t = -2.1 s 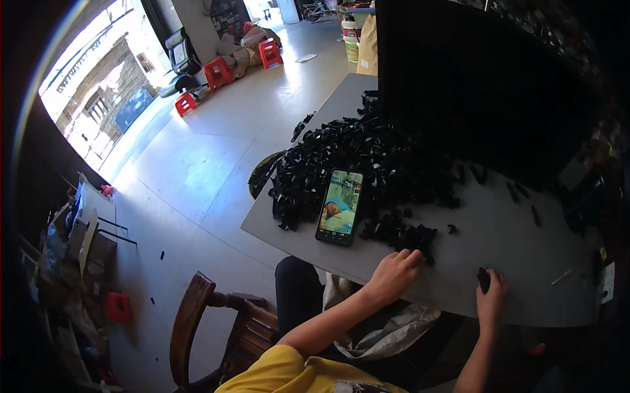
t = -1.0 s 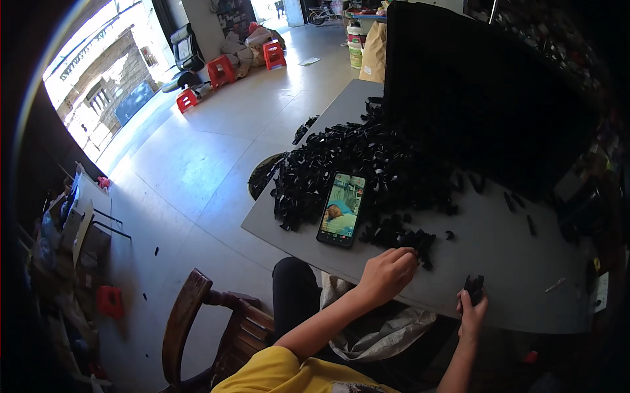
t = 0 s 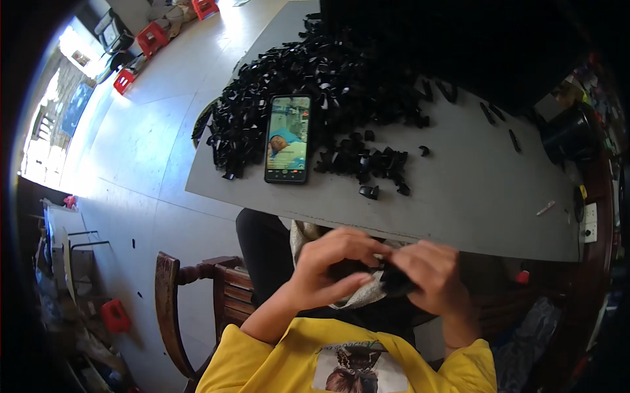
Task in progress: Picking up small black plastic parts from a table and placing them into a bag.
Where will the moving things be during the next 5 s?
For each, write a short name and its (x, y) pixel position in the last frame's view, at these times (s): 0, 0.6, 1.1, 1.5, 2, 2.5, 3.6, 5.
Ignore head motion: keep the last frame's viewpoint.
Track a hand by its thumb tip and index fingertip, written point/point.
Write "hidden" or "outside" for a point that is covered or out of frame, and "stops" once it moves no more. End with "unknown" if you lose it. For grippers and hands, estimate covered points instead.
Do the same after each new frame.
handful of black plastic parts: (395, 276) (364, 281) (373, 273) hidden hidden hidden hidden hidden
cluster of loose black plastic parts: (404, 99) (404, 99) (404, 99) (404, 99) (404, 99) (412, 112) (421, 169) (421, 169)
left hand: (373, 270)/(372, 259) (323, 220)/(329, 213) (276, 147)/(274, 133) (354, 196)/(361, 181) (372, 201)/(368, 177) (374, 199)/(368, 177) (359, 201)/(368, 185) (267, 181)/(264, 158)
right hand: (397, 273)/(392, 250) (364, 289)/(363, 274) (364, 280)/(363, 258) (365, 280)/(365, 245) (399, 80)/(396, 67) (417, 102)/(412, 91) (452, 203)/(449, 191) (453, 201)/(454, 188)

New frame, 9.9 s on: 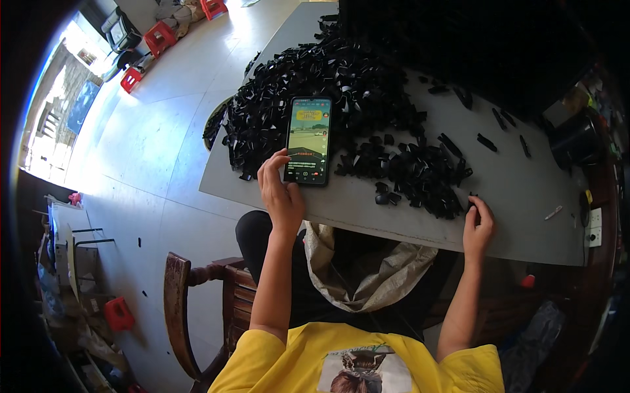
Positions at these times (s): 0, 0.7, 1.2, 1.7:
narrow black plastic clip: (471, 201) (471, 210) (472, 207) (489, 206)
left hand: (287, 186)/(287, 158) (381, 209)/(384, 196) (397, 209)/(398, 192) (394, 211)/(395, 198)
right hand: (475, 206)/(471, 197) (474, 214)/(472, 199) (470, 209)/(474, 199) (486, 209)/(490, 201)

